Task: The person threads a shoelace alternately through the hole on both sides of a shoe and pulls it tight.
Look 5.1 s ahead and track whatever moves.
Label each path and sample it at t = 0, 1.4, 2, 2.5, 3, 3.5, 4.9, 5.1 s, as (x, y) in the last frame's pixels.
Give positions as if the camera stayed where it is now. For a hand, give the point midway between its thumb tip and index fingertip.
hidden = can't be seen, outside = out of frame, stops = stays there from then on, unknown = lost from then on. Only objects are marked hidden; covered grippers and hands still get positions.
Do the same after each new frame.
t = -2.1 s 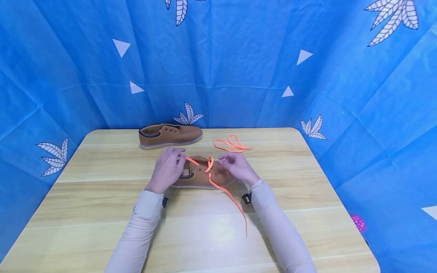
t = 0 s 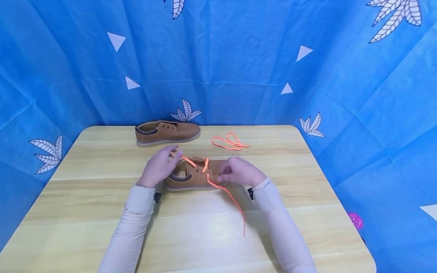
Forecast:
left hand: (178, 149) (196, 159) stops
right hand: (218, 181) (224, 154) (215, 136) (205, 128) (203, 137) (203, 140) (199, 150) (198, 151)

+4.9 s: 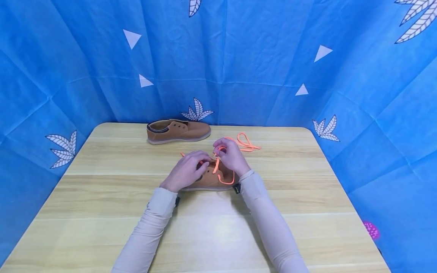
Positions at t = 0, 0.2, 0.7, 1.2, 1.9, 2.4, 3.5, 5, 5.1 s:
left hand: (208, 163) (208, 163) (209, 165) (214, 171) (214, 169) (210, 168) (202, 207) (206, 204) (207, 204)
right hand: (211, 150) (209, 151) (210, 152) (209, 154) (224, 175) (228, 175) (230, 175) (195, 185) (195, 190)

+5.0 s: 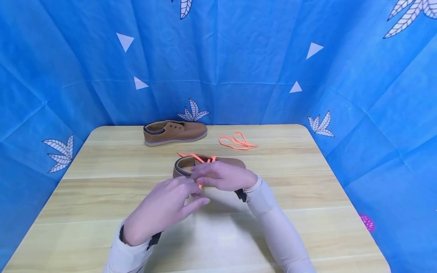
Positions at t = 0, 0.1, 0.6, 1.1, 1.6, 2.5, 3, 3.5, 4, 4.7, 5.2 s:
left hand: (201, 202) (202, 202) (194, 161) (201, 169) (201, 170) (200, 169) (202, 173) (200, 177) (200, 174) (197, 197) (191, 210)
right hand: (191, 183) (191, 188) (206, 156) (209, 152) (207, 158) (205, 165) (207, 167) (221, 168) stops

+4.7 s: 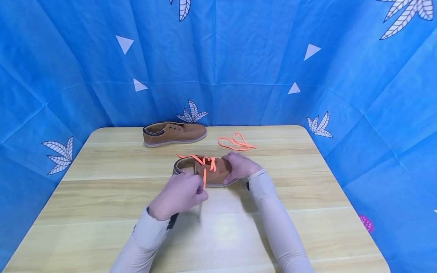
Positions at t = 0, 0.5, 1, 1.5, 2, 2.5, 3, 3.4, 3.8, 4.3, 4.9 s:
left hand: (196, 197) (190, 210) (200, 189) (197, 186) (186, 197) (177, 191) (180, 184) (187, 168) (197, 162) stops
right hand: (220, 171) (220, 171) (220, 171) (220, 170) (221, 170) (208, 154) (187, 157) (189, 133) (207, 140) (206, 165) (202, 164)

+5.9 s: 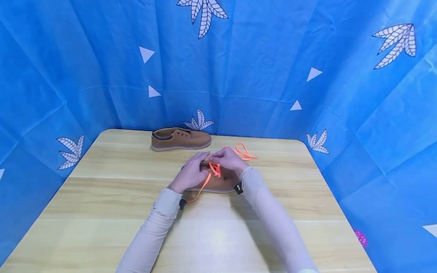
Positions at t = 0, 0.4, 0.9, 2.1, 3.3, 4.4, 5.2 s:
orange shoelace: (214, 169) (212, 167) (212, 166) (212, 168) (213, 168) (212, 166) (213, 160)
left hand: (205, 162) (198, 159) (194, 166) (195, 166) (195, 174) (193, 173) (187, 177)
right hand: (205, 159) (203, 154) (197, 131) (185, 142) (200, 182) (199, 155) (222, 160)

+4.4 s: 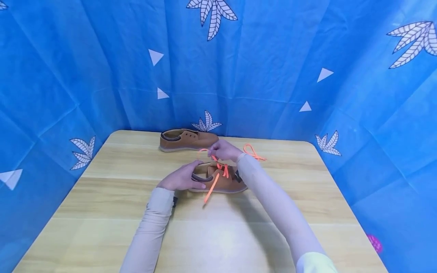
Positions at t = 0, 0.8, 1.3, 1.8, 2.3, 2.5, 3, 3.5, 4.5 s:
brown leather shoe: (220, 180) (218, 178) (225, 176) (225, 172) stops
brown leather shoe: (188, 141) (188, 141) (188, 141) (188, 141) (188, 141) (188, 141) (190, 142) (190, 143) (222, 178)
left hand: (202, 175) (196, 178) (195, 177) (193, 170) (166, 159) (155, 153) (155, 146) (160, 145) (189, 181)
right hand: (207, 156) (230, 162) (239, 174) (238, 168) (230, 145) (225, 143) (217, 140) (213, 143) (253, 179)

